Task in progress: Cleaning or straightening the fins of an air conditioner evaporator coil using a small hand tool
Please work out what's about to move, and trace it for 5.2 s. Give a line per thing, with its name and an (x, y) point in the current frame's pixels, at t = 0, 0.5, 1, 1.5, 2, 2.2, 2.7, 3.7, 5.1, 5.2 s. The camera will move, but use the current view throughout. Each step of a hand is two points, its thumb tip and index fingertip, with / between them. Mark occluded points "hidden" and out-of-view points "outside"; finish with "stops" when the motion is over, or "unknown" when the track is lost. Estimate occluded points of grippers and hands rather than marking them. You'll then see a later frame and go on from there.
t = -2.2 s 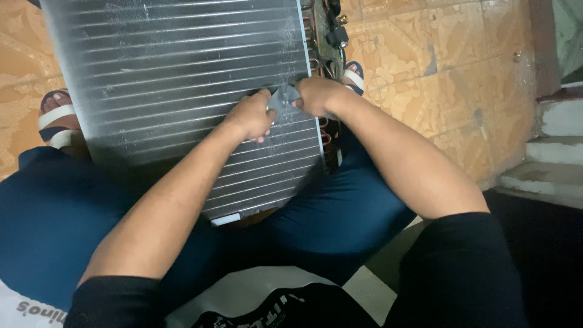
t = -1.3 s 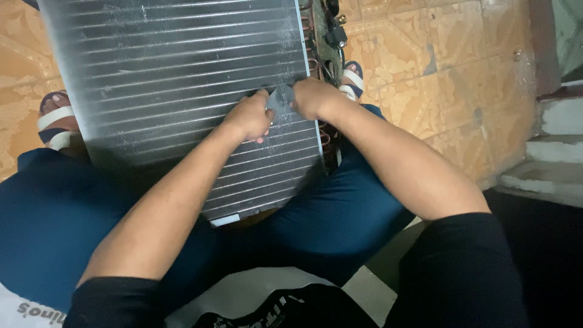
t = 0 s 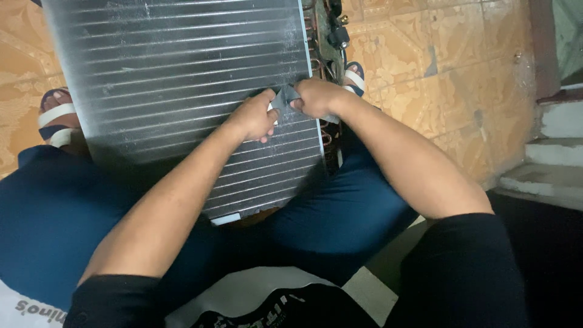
small gray metal blade: (278, 103) (271, 94) (263, 94) (265, 94) (268, 93) (269, 94) (271, 96) (269, 121) (270, 125) (271, 125)
small gray metal blade: (293, 93) (292, 85) (295, 89) (291, 86) (292, 83) (291, 84) (291, 86) (289, 115) stops
left hand: (273, 113)/(273, 102) (267, 105)/(266, 95) (257, 105)/(257, 98) (258, 107)/(257, 96) (260, 106)/(260, 92) (261, 107)/(261, 94) (265, 108)/(265, 97) (261, 129)/(260, 118) (262, 132)/(265, 120) (265, 132)/(266, 120)
right hand: (296, 104)/(304, 101) (294, 96)/(305, 93) (298, 102)/(305, 97) (294, 96)/(299, 87) (296, 95)/(302, 90) (293, 94)/(298, 87) (294, 95)/(298, 89) (297, 125)/(304, 121) (293, 134)/(305, 127) (292, 134)/(303, 125)

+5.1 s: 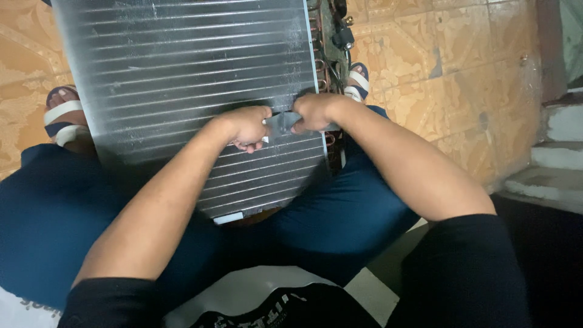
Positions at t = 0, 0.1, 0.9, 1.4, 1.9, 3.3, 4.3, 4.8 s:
small gray metal blade: (273, 126) (274, 126) (270, 112) (271, 114) (274, 114) (271, 103) (266, 95) (271, 101)
small gray metal blade: (291, 118) (291, 118) (293, 108) (292, 109) (292, 109) (293, 96) (293, 87) (298, 93)
left hand: (265, 132)/(268, 120) (268, 132)/(270, 120) (264, 120)/(262, 107) (265, 122)/(265, 112) (266, 122)/(266, 109) (265, 112)/(263, 102) (260, 106)/(257, 97) (265, 112)/(264, 103)
right hand: (297, 135)/(308, 127) (295, 134)/(306, 126) (299, 121)/(307, 115) (299, 122)/(305, 113) (295, 122)/(304, 114) (296, 108)/(306, 104) (293, 101)/(304, 92) (301, 106)/(315, 103)

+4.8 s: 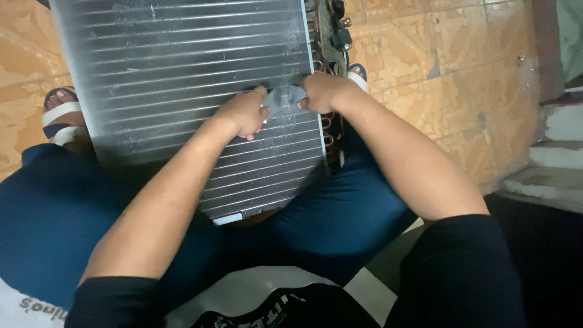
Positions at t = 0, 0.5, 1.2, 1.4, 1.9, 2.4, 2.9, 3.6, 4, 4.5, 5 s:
right hand: (301, 106)/(315, 103) (301, 108)/(313, 104) (301, 108)/(313, 109) (298, 113)/(312, 109) (304, 101)/(313, 94) (302, 99)/(310, 93) (302, 99)/(312, 95) (305, 104)/(316, 104) (299, 103)/(310, 102) (304, 97)/(315, 94) (300, 99)/(302, 86)

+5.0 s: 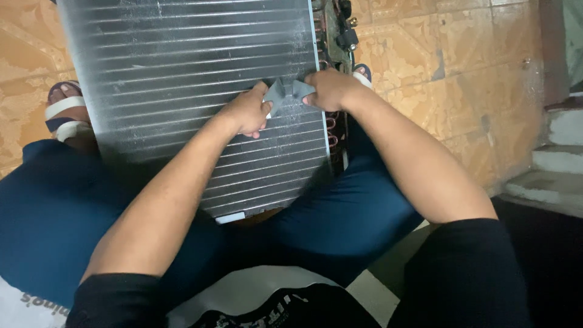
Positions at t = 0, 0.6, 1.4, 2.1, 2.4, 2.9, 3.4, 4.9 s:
small gray metal blade: (303, 89) (304, 86) (296, 89) (295, 90) (295, 89) (297, 86) (301, 99) (293, 103)
left hand: (267, 104)/(266, 97) (267, 106)/(266, 99) (266, 106)/(266, 99) (267, 105)/(265, 100) (266, 105)/(264, 99) (264, 103)/(264, 95) (266, 105)/(263, 99) (258, 116)/(263, 105)
right hand: (306, 100)/(309, 87) (309, 95)/(312, 89) (300, 97)/(303, 92) (298, 101)/(309, 103) (300, 100)/(307, 98) (301, 93)/(309, 91) (306, 111)/(317, 112) (312, 109)/(314, 110)

